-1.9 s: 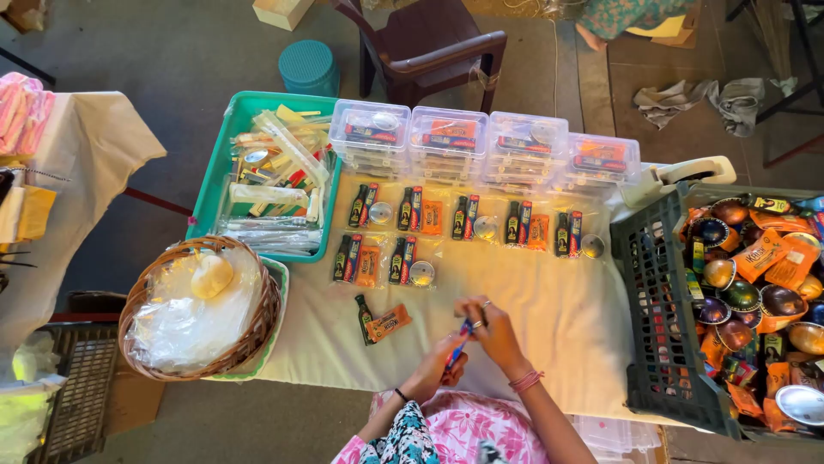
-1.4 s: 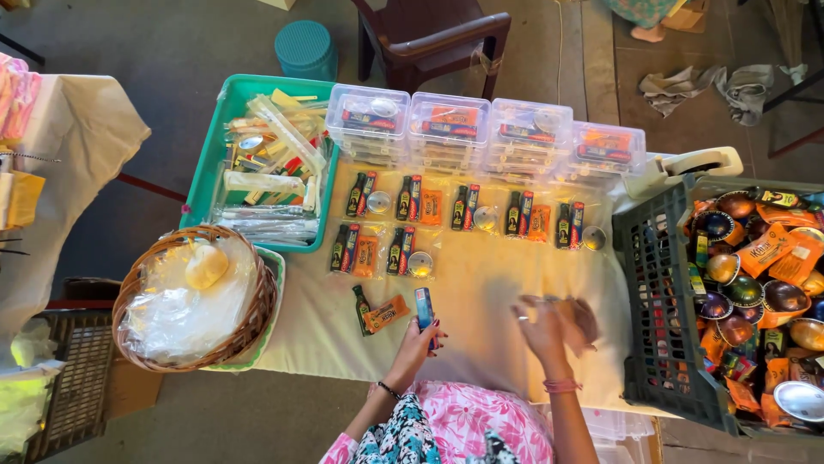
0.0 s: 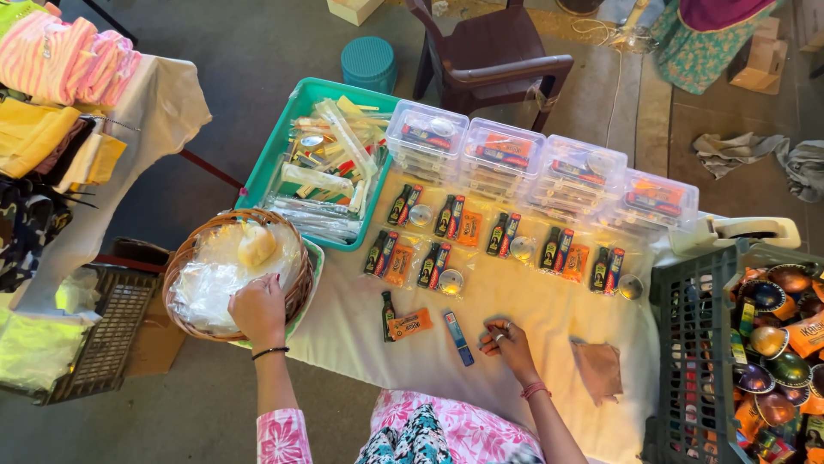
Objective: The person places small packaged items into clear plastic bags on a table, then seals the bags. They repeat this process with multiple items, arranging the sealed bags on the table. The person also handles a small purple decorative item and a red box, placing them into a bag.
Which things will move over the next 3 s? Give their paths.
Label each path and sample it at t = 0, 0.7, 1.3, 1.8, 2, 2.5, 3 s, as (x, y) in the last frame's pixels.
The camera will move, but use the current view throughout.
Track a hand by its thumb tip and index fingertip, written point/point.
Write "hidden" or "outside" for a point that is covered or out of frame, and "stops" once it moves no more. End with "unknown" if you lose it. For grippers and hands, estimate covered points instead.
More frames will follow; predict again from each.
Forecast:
clear plastic bag: hidden (266, 285) (308, 312) (464, 326) (465, 322) (478, 293) (486, 323)
left hand: (274, 277)/(271, 278) (273, 277)/(270, 277) (359, 317)/(355, 316) (463, 385)/(466, 383) (472, 387)/(474, 382) (435, 333)/(431, 319) (402, 318)/(382, 306)
right hand: (495, 329)/(486, 324) (495, 328)/(487, 325) (494, 326)/(487, 323) (499, 320)/(487, 312) (508, 322)/(501, 313) (519, 313)/(517, 307) (530, 325)/(538, 310)

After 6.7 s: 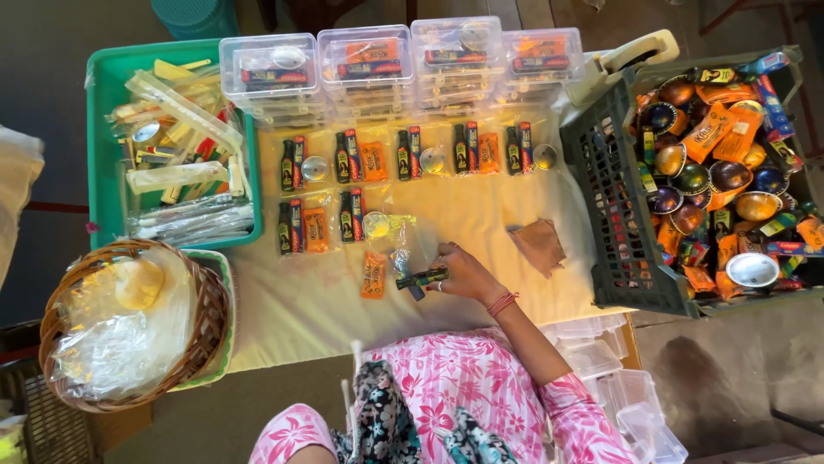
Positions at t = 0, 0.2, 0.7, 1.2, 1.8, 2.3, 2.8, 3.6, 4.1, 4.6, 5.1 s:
clear plastic bag: (409, 245) (404, 242) (396, 313) (377, 276) (389, 276) (394, 289) (414, 301) (419, 312) (416, 319) (424, 294) (415, 279)
dark bottle-shaped sachet: (421, 277) (413, 275) (424, 308) (464, 230) (445, 237) (426, 256) (416, 274) (402, 306) (403, 326) (415, 293) (405, 265)
right hand: (429, 290)/(431, 275) (423, 288)/(424, 273) (435, 314)/(427, 300) (460, 239)/(455, 248) (447, 245)/(451, 221) (426, 267)/(435, 228) (424, 273)/(428, 247) (415, 284)/(414, 270) (417, 298)/(416, 290) (433, 266)/(431, 265) (442, 256)/(438, 248)

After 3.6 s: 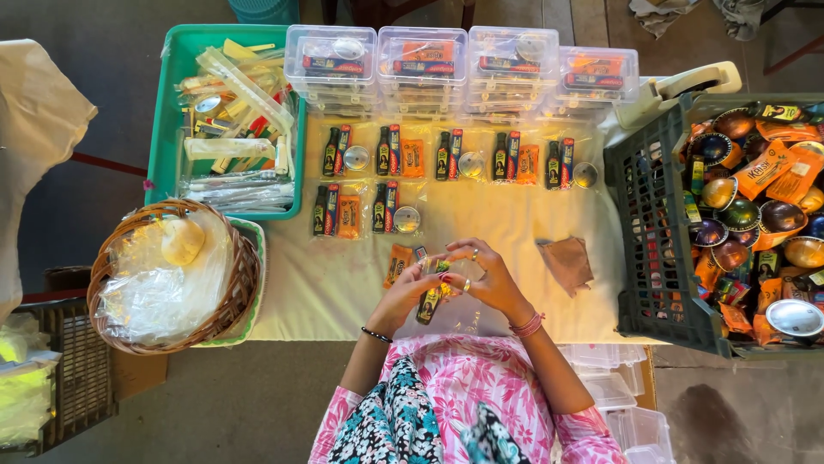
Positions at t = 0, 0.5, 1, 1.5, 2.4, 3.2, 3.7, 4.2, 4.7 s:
clear plastic bag: (448, 303) (444, 311) (454, 289) (447, 272) (451, 278) (450, 276) (439, 283) (432, 279) (415, 265)
dark bottle-shaped sachet: (433, 295) (429, 315) (445, 286) (440, 256) (436, 256) (438, 255) (426, 273) (410, 277) (386, 275)
left hand: (440, 274)/(450, 257) (448, 293)/(431, 250) (440, 308)/(441, 294) (418, 276)/(416, 253) (411, 268)/(409, 250) (402, 269)/(412, 258) (423, 287)/(425, 284) (420, 291)/(418, 288) (399, 280)/(399, 278)
right hand: (449, 275)/(450, 261) (449, 289)/(448, 281) (467, 262)/(466, 260) (478, 253)/(475, 245) (474, 258)/(470, 245) (479, 253)/(470, 244) (458, 267)/(448, 258) (463, 282)/(444, 265) (476, 251)/(473, 245)

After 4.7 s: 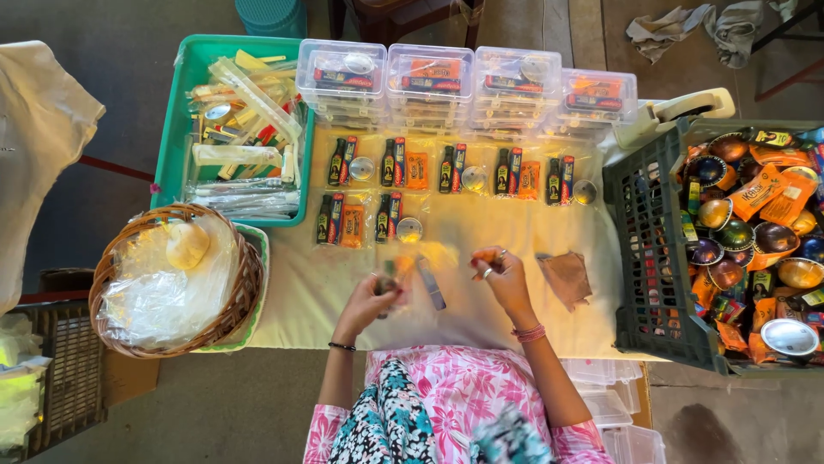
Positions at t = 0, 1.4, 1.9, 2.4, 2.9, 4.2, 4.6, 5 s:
red and blue toothpaste box: (431, 285) (484, 239) (477, 248) (476, 259) (496, 252) (459, 277) (461, 283) (456, 279)
clear plastic bag: (415, 277) (428, 286) (429, 291) (428, 293) (430, 291) (427, 294) (442, 296) (438, 296)
dark bottle-shaped sachet: (386, 286) (401, 296) (403, 299) (407, 300) (410, 302) (409, 296) (424, 298) (414, 301)
left hand: (398, 292)/(398, 289) (415, 289)/(418, 285) (420, 292)/(424, 289) (422, 294)/(426, 289) (425, 298)/(430, 292) (422, 307)/(422, 298) (433, 315)/(436, 309) (426, 301)/(433, 299)
right hand: (475, 264)/(472, 259) (496, 255)/(497, 240) (493, 257)/(490, 242) (489, 261)/(493, 251) (507, 252)/(514, 238) (469, 278)/(475, 252) (466, 270)/(474, 252) (473, 265)/(474, 255)

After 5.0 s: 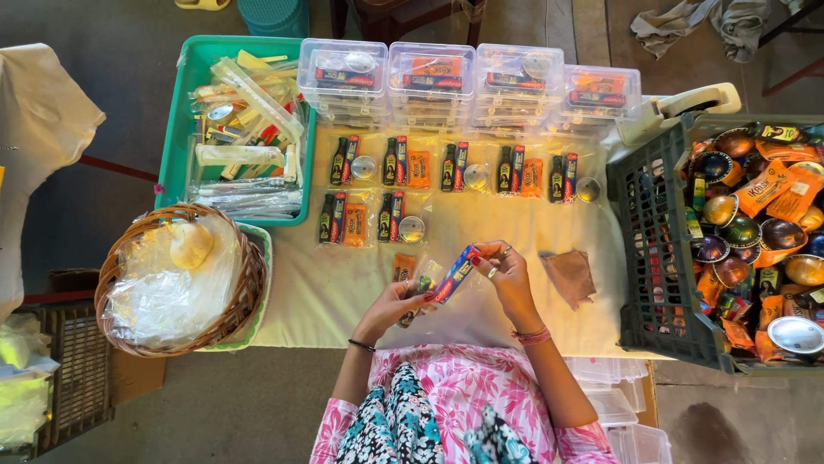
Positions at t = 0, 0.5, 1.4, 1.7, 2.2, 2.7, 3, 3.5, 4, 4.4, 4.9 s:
red and blue toothpaste box: (456, 275) (439, 292) (433, 298) (433, 303) (437, 309) (415, 293) (376, 266) (374, 273) (415, 286) (426, 297) (432, 306)
clear plastic bag: (439, 291) (443, 288) (438, 285) (436, 294) (442, 299) (424, 286) (385, 263) (383, 259) (425, 273) (434, 288) (437, 298)
dark bottle-shaped sachet: (416, 296) (418, 305) (419, 289) (421, 292) (421, 306) (403, 285) (360, 269) (361, 280) (400, 287) (412, 295) (419, 298)
orange sachet: (403, 269) (403, 269) (403, 269) (403, 269) (403, 269) (403, 269) (403, 269) (416, 277) (498, 234) (484, 237) (479, 247)
left hand: (427, 297)/(434, 295) (429, 287)/(441, 288) (438, 302)/(436, 290) (440, 306)/(436, 296) (441, 307)/(438, 304) (421, 290)/(420, 287) (379, 260)/(378, 255) (375, 266)/(374, 261) (416, 279)/(416, 274) (432, 293)/(431, 287) (438, 306)/(437, 297)
right hand: (475, 260)/(475, 251) (455, 271)/(460, 259) (457, 278)/(464, 267) (454, 290)/(453, 274) (458, 286)/(454, 280) (462, 269)/(463, 262) (440, 261)/(442, 239) (435, 291)/(427, 277) (498, 247)/(505, 229) (499, 244)/(501, 229) (494, 250)/(502, 230)

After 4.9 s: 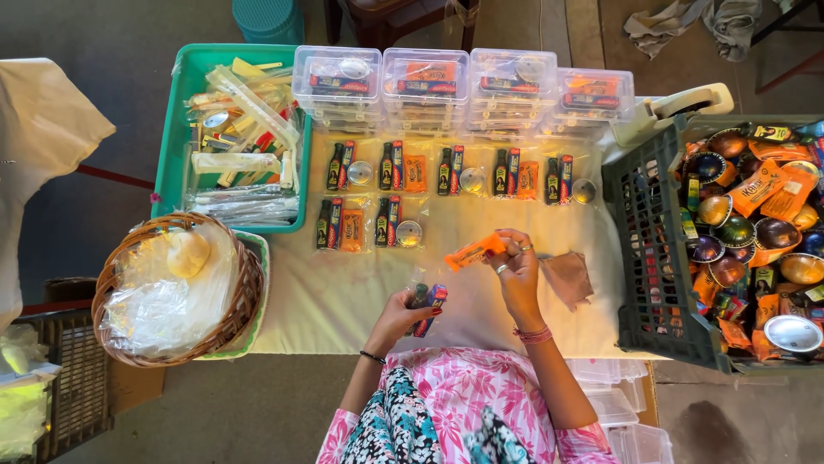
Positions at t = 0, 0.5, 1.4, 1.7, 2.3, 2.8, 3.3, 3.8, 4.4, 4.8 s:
red and blue toothpaste box: (430, 311) (430, 312) (440, 285) (436, 285) (436, 275) (435, 268) (439, 271) (432, 277) (430, 282) (435, 297)
clear plastic bag: (435, 303) (438, 301) (440, 285) (439, 285) (438, 276) (439, 268) (440, 272) (434, 274) (431, 282) (436, 285)
dark bottle-shaped sachet: (417, 303) (416, 307) (425, 288) (423, 286) (422, 279) (419, 272) (422, 274) (416, 281) (416, 285) (423, 301)
orange sachet: (475, 251) (457, 299) (456, 289) (452, 290) (451, 281) (453, 267) (456, 271) (447, 277) (444, 289) (450, 291)
left hand: (436, 310)/(435, 302) (434, 310)/(435, 302) (428, 294)/(431, 276) (422, 285)/(427, 273) (409, 277)/(415, 270) (406, 271)/(410, 266) (408, 272)/(412, 267) (400, 267)/(404, 261) (428, 285)/(411, 273) (426, 289)/(422, 282)
right hand: (491, 254)/(499, 234) (461, 278)/(463, 275) (463, 287)/(466, 275) (460, 289)/(459, 271) (468, 272)/(463, 268) (459, 283)/(459, 263) (463, 283)/(453, 269) (451, 292)/(454, 285) (447, 288)/(448, 276) (447, 290)/(442, 281)

